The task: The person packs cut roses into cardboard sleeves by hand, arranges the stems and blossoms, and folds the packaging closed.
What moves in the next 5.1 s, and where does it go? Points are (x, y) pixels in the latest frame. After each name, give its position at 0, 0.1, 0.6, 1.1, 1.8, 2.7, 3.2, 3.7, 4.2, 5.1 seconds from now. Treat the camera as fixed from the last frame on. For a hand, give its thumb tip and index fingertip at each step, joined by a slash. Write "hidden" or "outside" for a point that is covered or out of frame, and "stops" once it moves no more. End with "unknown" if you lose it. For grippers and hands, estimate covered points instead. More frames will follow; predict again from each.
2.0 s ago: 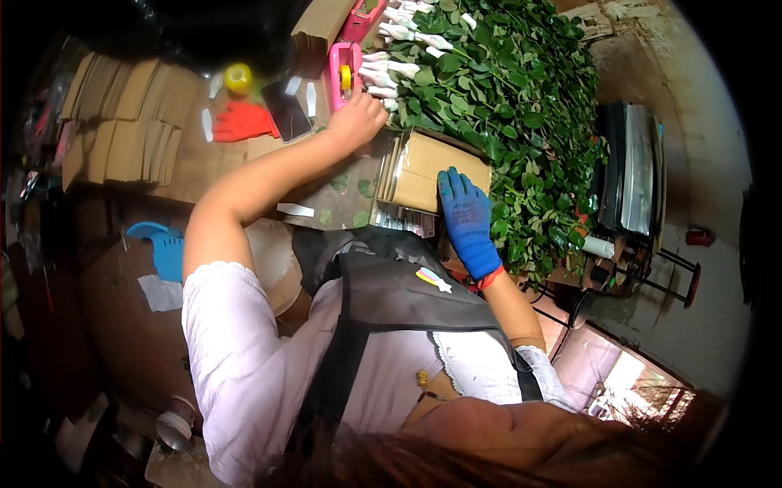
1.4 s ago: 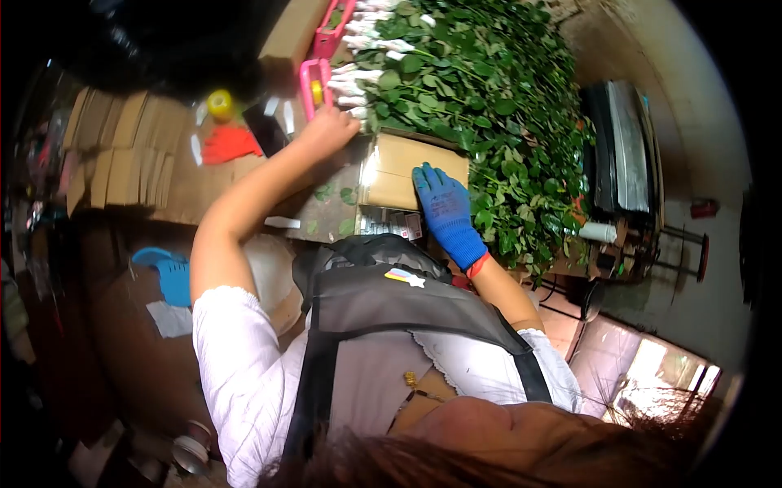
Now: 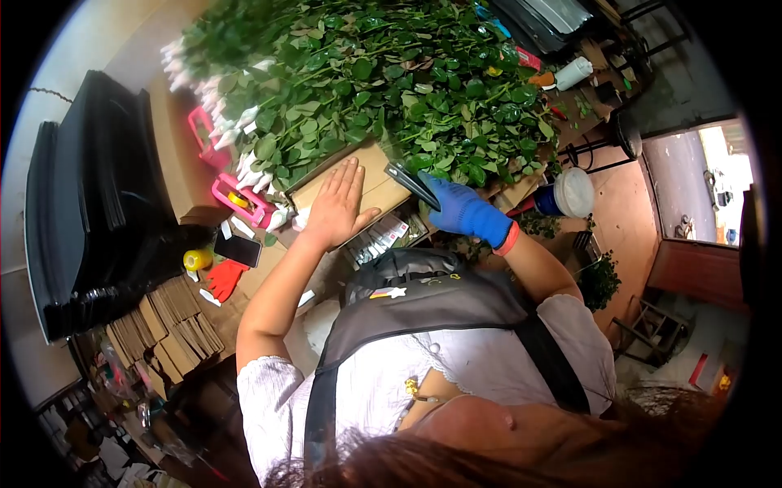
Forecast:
rose bundle in brown cardboard sleeve: (357, 189) (356, 191) (349, 193) (345, 198) (338, 199) (345, 197) (350, 191) (345, 194) (351, 190) (351, 190)
dark metal stapler: (413, 185) (413, 187) (365, 223) (302, 251) (271, 279) (271, 279) (271, 279) (271, 279) (281, 273) (315, 275)
left hand: (376, 209)/(359, 166) (376, 209)/(359, 166) (369, 232)/(342, 199) (321, 261)/(296, 240) (265, 219)/(275, 229) (304, 227)/(307, 244) (330, 218)/(315, 235) (261, 216)/(256, 221) (272, 261)/(283, 252) (273, 224)/(276, 225)
right hand: (431, 211)/(423, 170) (430, 211)/(425, 173) (392, 250)/(380, 202) (397, 178)/(385, 156) (381, 218)/(369, 189) (378, 211)/(364, 188) (337, 213)/(324, 194) (310, 237)/(297, 223) (285, 251)/(289, 249) (317, 264)/(320, 255)

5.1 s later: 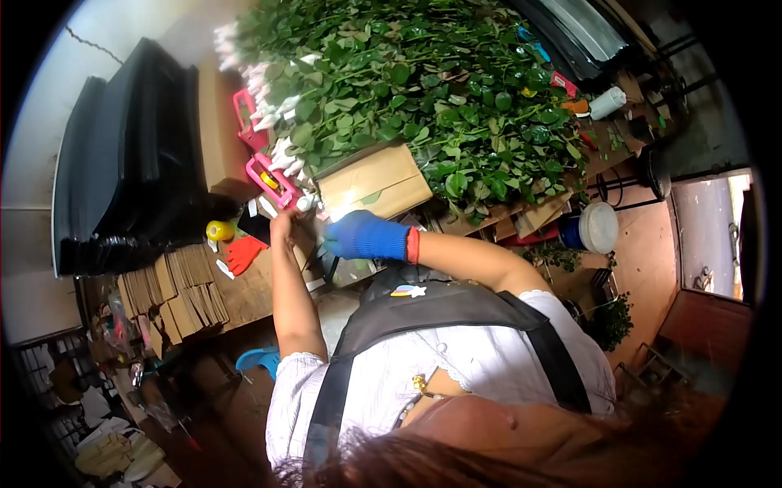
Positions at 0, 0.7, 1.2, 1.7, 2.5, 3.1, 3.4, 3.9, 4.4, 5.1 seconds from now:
rose bundle in brown cardboard sleeve: (374, 185) (374, 185) (374, 185) (374, 185) (413, 181) (560, 400) (553, 444) (539, 425) (510, 414) (414, 452)
left hand: (298, 210)/(301, 211) (409, 133)/(409, 108) (414, 139)/(414, 116) (308, 238)/(308, 233) (350, 195)/(369, 172) (486, 462)/(533, 444) (505, 481)/(541, 461) (579, 426)/(574, 416) (532, 436)/(545, 428) (455, 396)/(460, 387)
right hand: (331, 249)/(336, 242) (454, 208)/(444, 208) (429, 212)/(427, 214) (329, 246)/(313, 229) (508, 222)/(540, 190) (548, 426)/(558, 396) (551, 476)/(565, 453) (546, 441)/(554, 429) (489, 423)/(493, 411) (401, 460)/(397, 453)

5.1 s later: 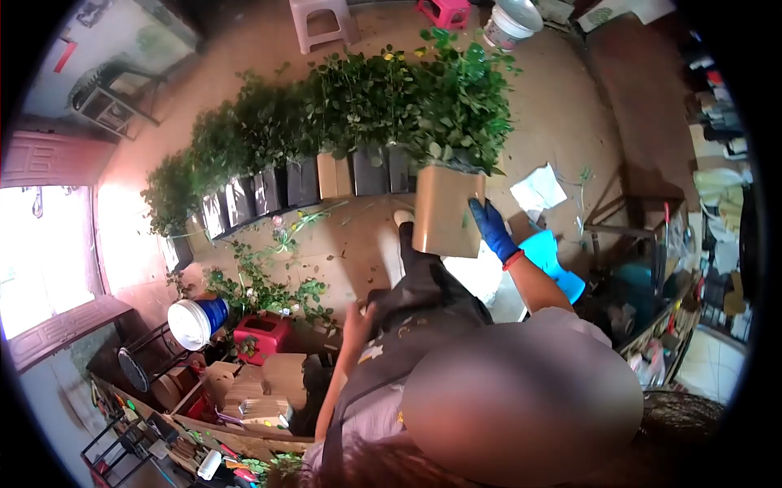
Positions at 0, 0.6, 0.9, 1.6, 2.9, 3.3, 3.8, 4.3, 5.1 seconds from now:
rose bundle in brown cardboard sleeve: (448, 207) (437, 157) (437, 157) hidden hidden hidden hidden hidden hidden
left hand: (373, 306)/(364, 303) (471, 283)/(443, 256) (473, 270)/(441, 250) outside outside outside outside outside outside
right hand: (471, 201)/(471, 199) (446, 166)/(446, 155) (453, 192)/(447, 190) (419, 217)/(417, 213) (290, 431)/(288, 430) (307, 469)/(309, 471) outside outside outside

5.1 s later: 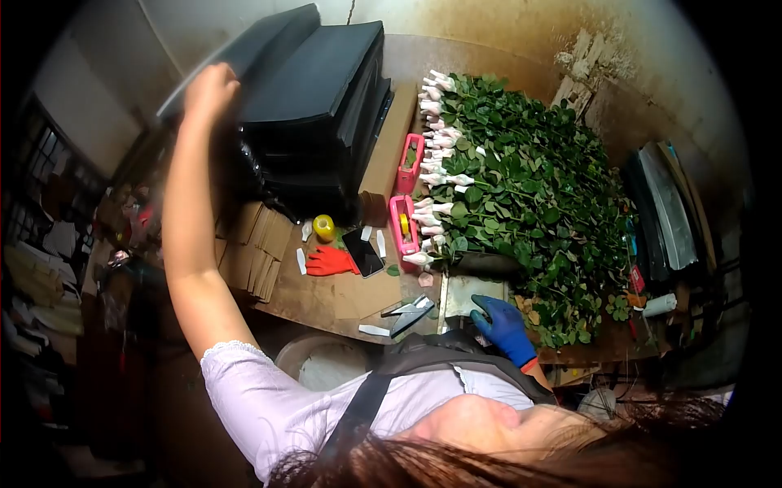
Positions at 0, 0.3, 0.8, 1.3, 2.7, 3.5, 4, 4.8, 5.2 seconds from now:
black corrugated sheet: (244, 59) (270, 98) (570, 186) (623, 253) (481, 299) (490, 288) (485, 288) (501, 267) (492, 269)
small brown cardboard piece: (364, 294) (364, 294) (364, 294) (364, 294) (364, 294) (364, 294) (364, 294) (364, 294) (473, 291)
left hand: (237, 82)/(225, 76) (392, 75)/(408, 62) (613, 276)/(629, 270) (573, 248)/(582, 218) (474, 311)/(479, 279) (471, 311)/(478, 279) (473, 311)/(478, 279) (469, 300)/(479, 282) (468, 305)/(474, 289)
right hand: (476, 316)/(476, 298) (477, 304)/(488, 263) (581, 278)/(614, 240) (676, 281)/(680, 260) (495, 267)/(495, 249) (483, 295)/(475, 284) (484, 323)/(480, 296) (401, 290)/(393, 282) (471, 299)/(480, 308)

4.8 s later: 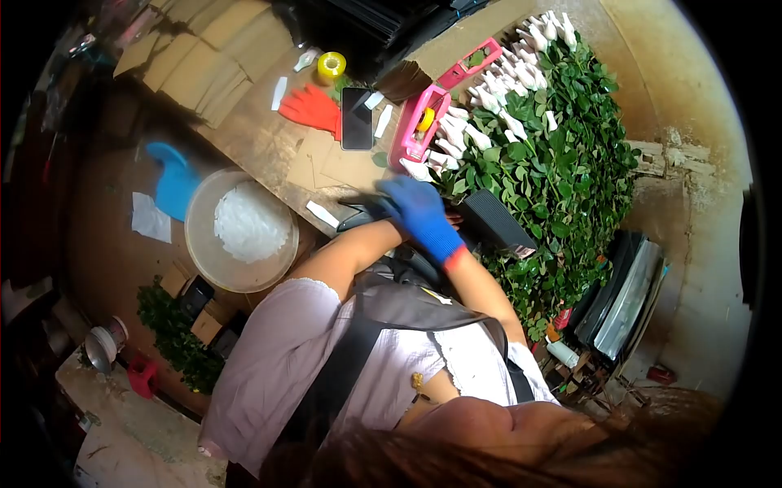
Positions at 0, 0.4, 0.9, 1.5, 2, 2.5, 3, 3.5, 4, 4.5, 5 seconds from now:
black corrugated sheet: (483, 226) (474, 223) (468, 228) (471, 232) (469, 234) (462, 237) (461, 252) (464, 250) (462, 248) (468, 232) (468, 232)
small brown cardboard piece: (346, 178) (445, 233) (440, 230) (439, 232) (438, 232) (430, 231) (437, 233) (440, 234) (442, 233) (453, 231) (453, 231)
stack of brown cardboard pieces: (214, 88) (214, 88) (214, 88) (210, 88) (316, 156) (325, 151) stops
rose with white-netted bud: hidden hidden hidden hidden hidden hidden hidden (513, 223) (586, 223) (471, 282) (473, 282)
left hand: (436, 239)/(456, 229) (431, 241)/(446, 229) (174, 105)/(173, 112) (194, 93)/(198, 98) (303, 165)/(294, 163) (421, 213)/(430, 208) (426, 250)/(447, 234) (430, 248)/(446, 235) (428, 247)/(439, 239) (419, 252)/(451, 236) (428, 254)/(438, 249)
right hand: (386, 200)/(381, 186) (443, 246)/(443, 257) (436, 242)/(441, 258) (438, 244)/(442, 257) (444, 244)/(444, 257) (436, 242)/(439, 257) (488, 258)/(483, 251) (521, 268)/(519, 278) (596, 254)/(604, 246) (491, 313)/(487, 304) (546, 249)/(548, 238)

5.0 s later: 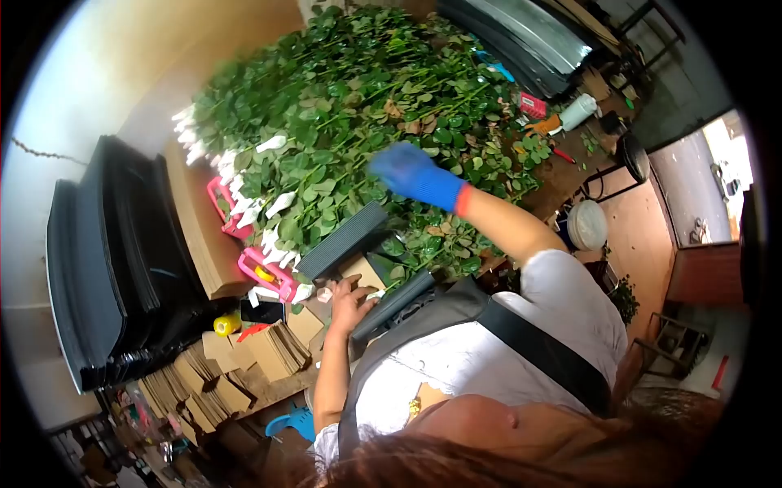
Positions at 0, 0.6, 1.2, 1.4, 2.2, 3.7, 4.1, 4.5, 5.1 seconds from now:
rose with white-netted bud: (342, 177) (370, 255) (421, 256) (421, 256) hidden hidden hidden hidden hidden
rose with white-netted bud: hidden hidden (338, 174) (325, 167) (355, 250) hidden hidden hidden hidden
rose with white-netted bud: hidden hidden hidden hidden hidden hidden (333, 172) (331, 151) (398, 238)
left hand: (375, 302)/(373, 290) (373, 299)/(367, 283) (372, 296)/(367, 282) (366, 288)/(367, 282) (366, 286)/(356, 273) (363, 279)/(346, 265) (363, 279)/(351, 264) (364, 278)/(351, 264) (364, 278)/(350, 275)
right hand: (386, 178)/(376, 172) (430, 202)/(409, 204) (372, 171)/(364, 164) (362, 153)/(352, 144) (427, 217)/(402, 210) (456, 207)/(442, 201) (436, 204)/(428, 197) (396, 141)/(387, 132) (433, 214)/(424, 200)

